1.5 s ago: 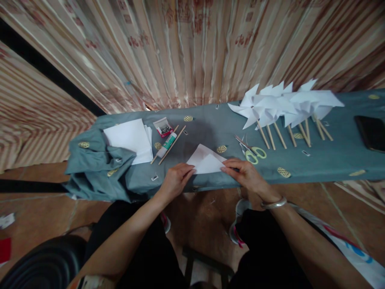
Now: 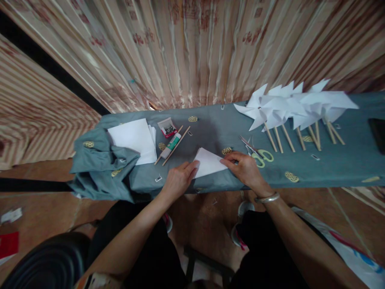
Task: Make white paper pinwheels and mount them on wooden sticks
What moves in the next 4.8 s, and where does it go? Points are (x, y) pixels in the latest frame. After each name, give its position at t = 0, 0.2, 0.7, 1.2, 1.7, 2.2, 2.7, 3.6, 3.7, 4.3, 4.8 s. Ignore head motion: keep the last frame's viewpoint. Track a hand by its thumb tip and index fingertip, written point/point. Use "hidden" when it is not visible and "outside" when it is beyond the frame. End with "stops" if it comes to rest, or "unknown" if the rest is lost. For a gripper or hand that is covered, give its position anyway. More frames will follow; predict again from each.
left hand: (196, 170)/(198, 163) (196, 169)/(197, 163) (195, 168)/(197, 164) (195, 168)/(196, 164) (195, 167)/(197, 165) (195, 167)/(197, 166) (196, 167)/(197, 165) (195, 167)/(197, 164) (195, 167)/(197, 164) (192, 167)/(192, 164) (204, 181)/(206, 172)
right hand: (221, 159)/(223, 164) (221, 159)/(223, 164) (220, 158)/(222, 163) (220, 158)/(222, 162) (220, 157)/(222, 162) (218, 159)/(215, 154) (204, 167)/(201, 155) (202, 161)/(200, 153) (203, 161)/(200, 153) (205, 164)/(200, 153) (206, 164)/(201, 153)

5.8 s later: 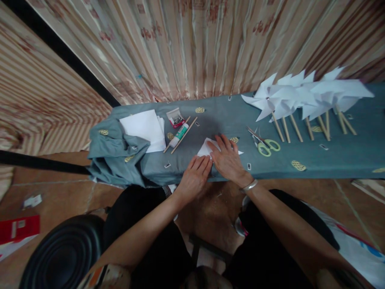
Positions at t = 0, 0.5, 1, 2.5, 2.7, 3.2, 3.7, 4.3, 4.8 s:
left hand: (208, 175)/(212, 161) (207, 174)/(213, 162) (202, 174)/(209, 163) (225, 177)/(219, 149) (235, 170)/(227, 142) (232, 172)/(226, 146) (231, 171)/(224, 145) (229, 170)/(224, 146) unknown
right hand: (212, 153)/(208, 142) (212, 153)/(208, 142) (212, 153)/(208, 142) (213, 154)/(209, 143) (214, 154)/(208, 141) (212, 155)/(209, 142) (220, 154)/(217, 139) (232, 150)/(235, 137) (241, 148)/(241, 136)

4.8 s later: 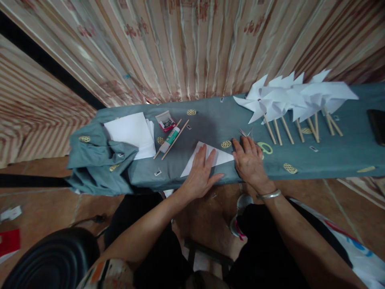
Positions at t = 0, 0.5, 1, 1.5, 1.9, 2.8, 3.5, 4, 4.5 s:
white square paper sheet: (206, 158) (205, 155) (206, 153) (204, 154) (208, 148) (204, 151) (209, 154) (208, 156) (209, 159)
right hand: (234, 153)/(233, 140) (230, 151)/(229, 140) (216, 163)/(217, 150) (218, 160)/(219, 155) (222, 153)/(222, 155) (222, 162)/(214, 156) (225, 165)/(217, 161) (224, 170)/(216, 162) (222, 171)/(218, 161)

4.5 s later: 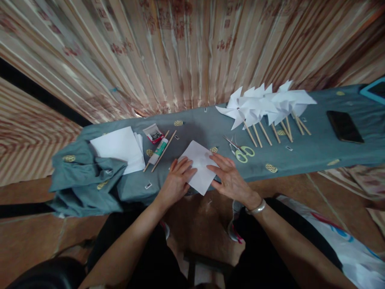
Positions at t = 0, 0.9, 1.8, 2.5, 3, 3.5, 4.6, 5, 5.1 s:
white square paper sheet: (199, 167) (199, 167) (196, 158) (191, 145) (189, 143) (179, 136) stops
green-handled scissors: (241, 150) (239, 149) (240, 140) (231, 146) (239, 138) (213, 167) (207, 170) stops
white string loop: (233, 144) (233, 144) (233, 148) (226, 138) (232, 136) (232, 147) stops
left hand: (187, 180)/(197, 171) (189, 174)/(191, 165) (184, 160)/(183, 162) (182, 153)/(180, 149) (180, 150)/(178, 146) (171, 143)/(167, 138) stops
right hand: (211, 178)/(206, 168) (241, 155)/(244, 150) (241, 143)/(241, 142) (225, 147)/(226, 143) (243, 135)/(237, 141) (213, 174)/(204, 166) (207, 181)/(200, 173) (207, 184)/(200, 173) (207, 184)/(200, 174)

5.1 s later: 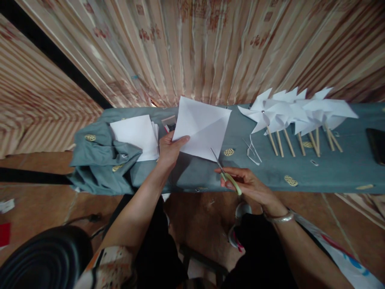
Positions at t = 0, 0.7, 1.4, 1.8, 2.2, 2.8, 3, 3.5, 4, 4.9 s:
white square paper sheet: (200, 129) (199, 130) (200, 131) (205, 134) (204, 135) (207, 136) (208, 137) stops
left hand: (191, 137)/(186, 133) (190, 137)/(185, 133) (191, 138)/(186, 133) (195, 141)/(190, 135) (195, 141)/(190, 135) (197, 143)/(193, 137) (198, 144)/(194, 139) stops

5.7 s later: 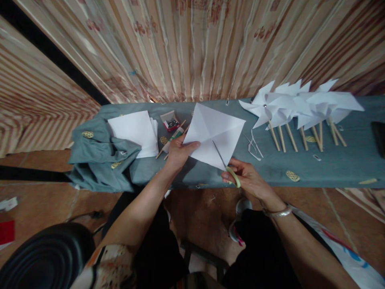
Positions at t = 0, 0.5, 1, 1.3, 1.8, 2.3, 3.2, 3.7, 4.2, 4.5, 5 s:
white square paper sheet: (212, 136) (212, 137) (212, 136) (212, 136) (198, 128) (221, 162) (209, 131) (184, 117) (192, 119) stops
green-handled scissors: (226, 166) (226, 165) (225, 165) (225, 165) (249, 165) (255, 151) (240, 136) (217, 160) (211, 164) stops
left hand: (201, 144)/(197, 139) (201, 144)/(197, 139) (200, 143)/(198, 137) (201, 144)/(198, 137) (189, 136)/(185, 130) (207, 161)/(203, 158) (219, 145)/(211, 138) (193, 128)/(180, 120) (198, 132)/(187, 123) stops
right hand: (220, 178)/(216, 168) (219, 178)/(221, 175) (219, 178)/(223, 176) (218, 178)/(222, 176) (245, 175)/(237, 168) (242, 161)/(244, 147) (224, 141)/(229, 137) (209, 164)/(206, 161) (204, 172)/(202, 171) stops

